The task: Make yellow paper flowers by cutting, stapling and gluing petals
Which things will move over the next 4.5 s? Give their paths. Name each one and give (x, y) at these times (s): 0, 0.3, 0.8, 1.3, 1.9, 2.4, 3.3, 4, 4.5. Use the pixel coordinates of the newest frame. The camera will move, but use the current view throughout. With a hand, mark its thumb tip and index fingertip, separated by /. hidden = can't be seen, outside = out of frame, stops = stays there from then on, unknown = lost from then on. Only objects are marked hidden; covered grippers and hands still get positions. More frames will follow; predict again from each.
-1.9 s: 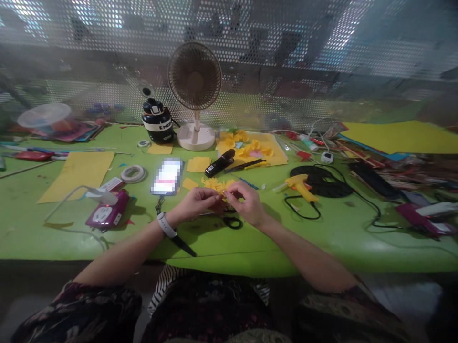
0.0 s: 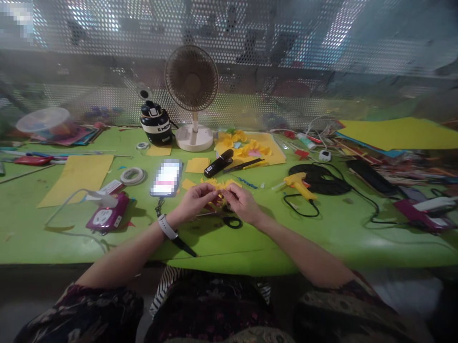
folded yellow paper petal piece: (220, 193) (218, 190) (210, 180) (208, 177) (207, 175) (208, 177) stops
black-handled scissors: (229, 221) (229, 221) (229, 221) (234, 217) (225, 200) stops
left hand: (221, 193)/(218, 196) (220, 189)/(216, 193) (211, 179)/(208, 182) (207, 178)/(205, 180) (206, 177)/(203, 179) (208, 179)/(206, 182) stops
right hand: (221, 190)/(227, 199) (217, 193)/(224, 201) (234, 222)/(232, 216) (245, 222)/(240, 217) (216, 202)/(228, 200) (214, 206)/(226, 200) (214, 204)/(228, 201) stops

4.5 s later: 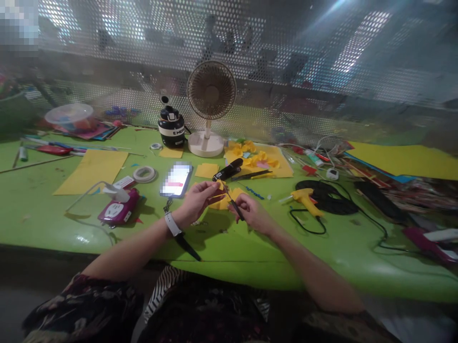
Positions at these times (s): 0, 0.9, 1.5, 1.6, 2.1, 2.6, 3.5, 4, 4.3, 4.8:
folded yellow paper petal piece: (220, 185) (220, 185) (220, 185) (220, 185) (220, 185) (217, 182) (218, 185) (228, 195) stops
black-handled scissors: (235, 207) (236, 206) (236, 205) (236, 206) (235, 205) (241, 188) (235, 201) hidden hidden hidden
left hand: (220, 183)/(218, 187) (221, 184)/(219, 188) (219, 182)/(217, 187) (219, 183)/(217, 188) (219, 184)/(217, 188) (213, 178)/(214, 183) (215, 182)/(217, 178) (230, 197)/(232, 187) (230, 200)/(232, 186) (226, 196)/(227, 188)
right hand: (224, 207)/(237, 209) (225, 207)/(236, 208) (226, 207)/(237, 209) (226, 207)/(237, 209) (225, 208)/(237, 208) (236, 194)/(247, 197) (237, 209)/(242, 204) (227, 202)/(221, 203) (227, 200)/(224, 203) (228, 201)/(230, 206)

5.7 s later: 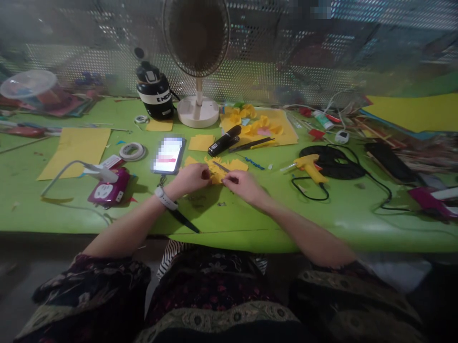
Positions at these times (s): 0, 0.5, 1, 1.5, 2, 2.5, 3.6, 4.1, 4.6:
folded yellow paper petal piece: (219, 176) (224, 170) (225, 172) stops
left hand: (210, 181)/(209, 180) (219, 173)/(221, 167) (220, 173)/(224, 168) (220, 173)/(224, 169) (225, 172)/(225, 170) (222, 178)/(224, 169) (222, 176)/(222, 172) (224, 177)/(222, 176) (225, 177)/(221, 177)
right hand: (223, 179)/(224, 184) (228, 171)/(232, 178) (228, 175)/(234, 180) (228, 177)/(233, 181) (227, 178)/(232, 182) (227, 177)/(233, 182) (226, 176)/(228, 164) (225, 177)/(227, 170) (224, 177)/(231, 179)

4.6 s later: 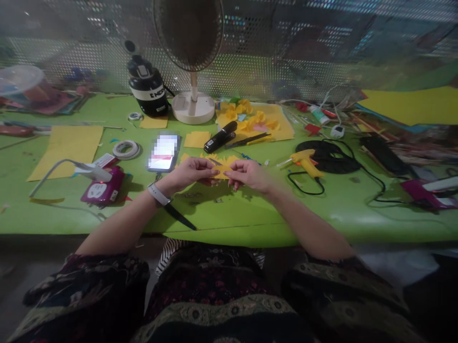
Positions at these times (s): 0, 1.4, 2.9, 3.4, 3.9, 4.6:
folded yellow paper petal piece: (223, 171) (230, 170) (223, 181) (221, 184) stops
black stapler: (220, 137) (225, 131) (204, 178) (206, 181) (207, 181) (200, 182)
left hand: (220, 174)/(216, 174) (225, 140)/(221, 135) (199, 185)/(199, 176) (201, 188)/(202, 178) (205, 184)/(205, 172) (213, 204)/(209, 192)
right hand: (220, 174)/(227, 176) (229, 173)/(237, 174) (220, 181)/(230, 183) (218, 183)/(227, 185) (222, 184)/(226, 186) (224, 184)/(226, 185)

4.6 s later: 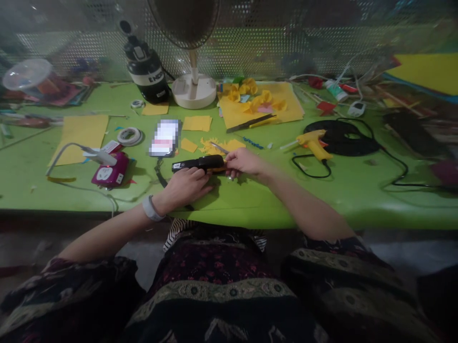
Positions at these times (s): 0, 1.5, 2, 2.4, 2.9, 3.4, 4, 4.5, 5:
left hand: (212, 187)/(209, 176) (212, 143)/(210, 143) (216, 144)/(215, 141) (213, 146)/(217, 142) (216, 145)/(215, 136) stops

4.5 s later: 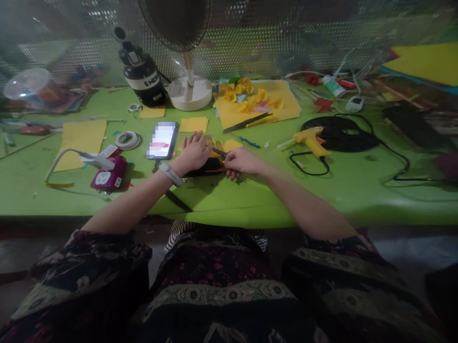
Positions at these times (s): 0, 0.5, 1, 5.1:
right hand: (223, 168)/(225, 168) (223, 169)/(225, 168) (223, 168)/(225, 168) (184, 157)/(194, 166)

